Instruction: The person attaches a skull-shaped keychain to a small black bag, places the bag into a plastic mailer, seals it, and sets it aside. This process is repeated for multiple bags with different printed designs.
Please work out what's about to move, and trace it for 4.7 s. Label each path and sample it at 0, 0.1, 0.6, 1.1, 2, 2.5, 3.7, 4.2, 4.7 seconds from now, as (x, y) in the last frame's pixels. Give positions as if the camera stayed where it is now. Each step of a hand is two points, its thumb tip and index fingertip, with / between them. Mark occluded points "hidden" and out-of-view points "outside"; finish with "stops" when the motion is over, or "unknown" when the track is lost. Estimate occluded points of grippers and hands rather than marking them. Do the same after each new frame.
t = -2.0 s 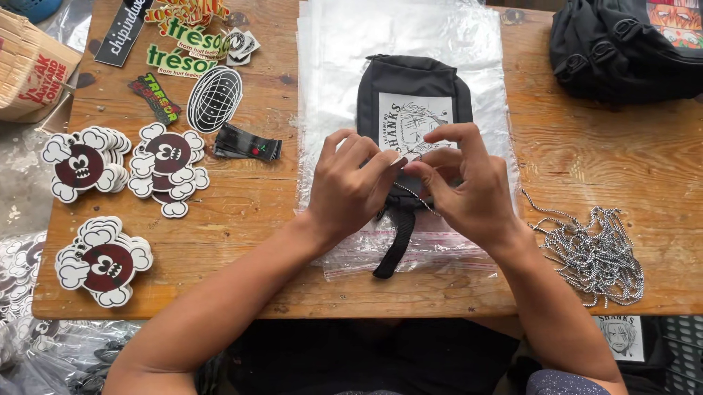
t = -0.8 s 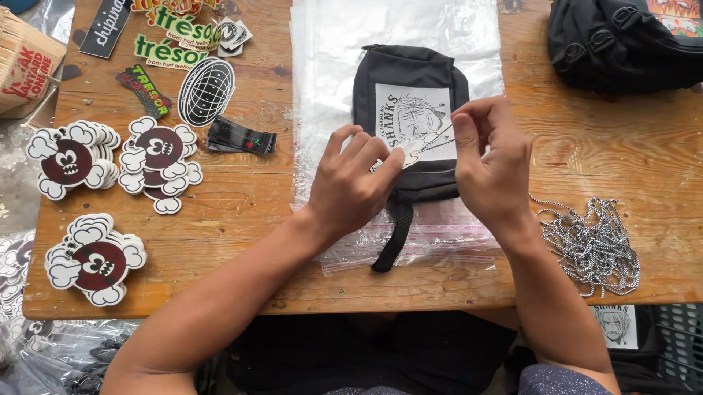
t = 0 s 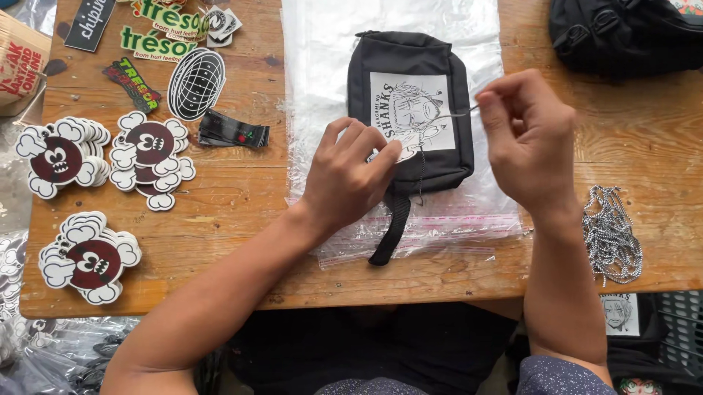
skull-and-crossbones keychain tag: (400, 148) (401, 146) (395, 142) (388, 140) (454, 117) (447, 141) (421, 154) (417, 158) (418, 159)
silver ball chain: (431, 129) (428, 136) (416, 144) (406, 154) (431, 161) (427, 178) (396, 149) (409, 146) (410, 150)
left hand: (395, 148)/(396, 149) (394, 147)/(395, 148) (392, 143)/(391, 141) (392, 139)/(389, 142) (392, 202)/(419, 202) (390, 151)/(376, 164) (409, 150)/(403, 144) (407, 142)/(411, 136) (406, 149)/(416, 144)
right hand: (486, 89)/(490, 100) (467, 103)/(471, 109) (438, 131)/(434, 132) (447, 151)/(403, 154) (454, 138)/(455, 133) (446, 183)/(447, 180) (424, 132)/(423, 129) (416, 126)/(417, 117) (417, 127)/(419, 116)

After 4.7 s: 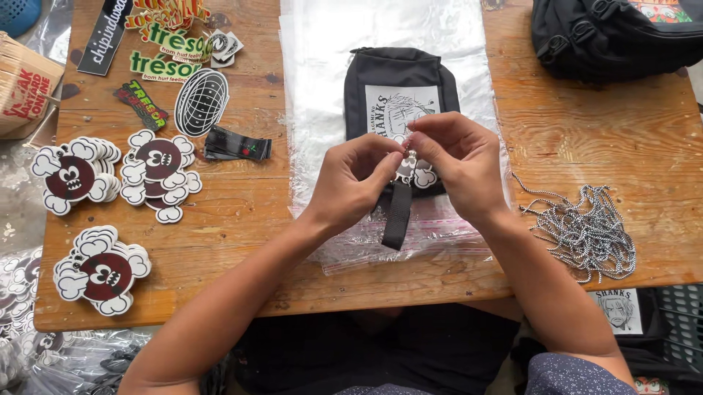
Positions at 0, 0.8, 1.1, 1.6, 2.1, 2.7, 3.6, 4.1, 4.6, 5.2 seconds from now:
silver ball chain: (406, 157) (402, 157) (407, 169) (404, 167) (404, 167) (415, 169) (400, 172) (406, 171) (402, 169) (408, 166)
left hand: (402, 156)/(412, 151) (400, 153)/(402, 156) (404, 158)/(404, 165) (401, 158)/(411, 144) (395, 158)/(396, 168) (412, 155)/(415, 152) (400, 155)/(401, 161) stops
right hand: (411, 136)/(413, 125) (406, 150)/(400, 142) (414, 156)/(410, 160) (411, 150)/(409, 155) (417, 156)/(417, 155) (415, 155)/(409, 162) (413, 154)/(411, 162) (410, 156)/(407, 157) (408, 152)/(406, 153) (415, 147)/(410, 148)

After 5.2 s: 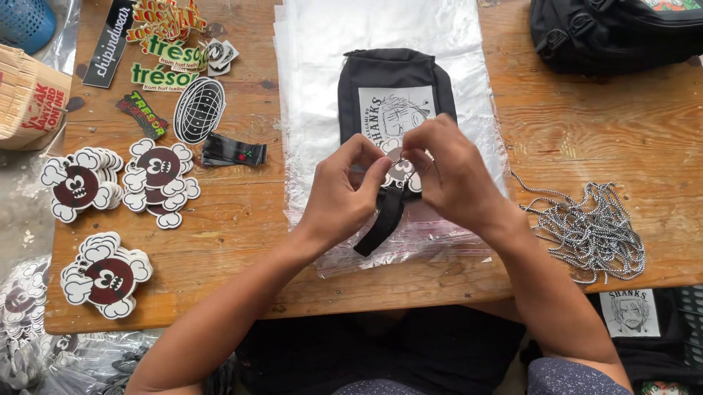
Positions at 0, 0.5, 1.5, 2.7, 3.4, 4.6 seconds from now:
small black pouch with Shanks print: (397, 123) (396, 125) (402, 122) (506, 270) (494, 263) (458, 114)
skull-and-crossbones keychain tag: (401, 166) (402, 166) (402, 133) (513, 280) (514, 274) (471, 115)
silver ball chain: (398, 169) (399, 193) (400, 197) (534, 340) (543, 342) hidden
clear plastic mailer bag: (388, 127) (388, 127) (388, 127) (387, 131) (417, 124) (462, 115)
left hand: (387, 159)/(388, 163) (382, 162)/(379, 165) (373, 135)/(350, 121) (383, 223)/(380, 210) (443, 181)/(436, 182) (454, 245)/(470, 253)
right hand: (404, 150)/(399, 151) (416, 198)/(408, 132) (408, 128)/(445, 121) (528, 299)/(551, 276) (534, 297)/(551, 267) (502, 138)/(489, 140)

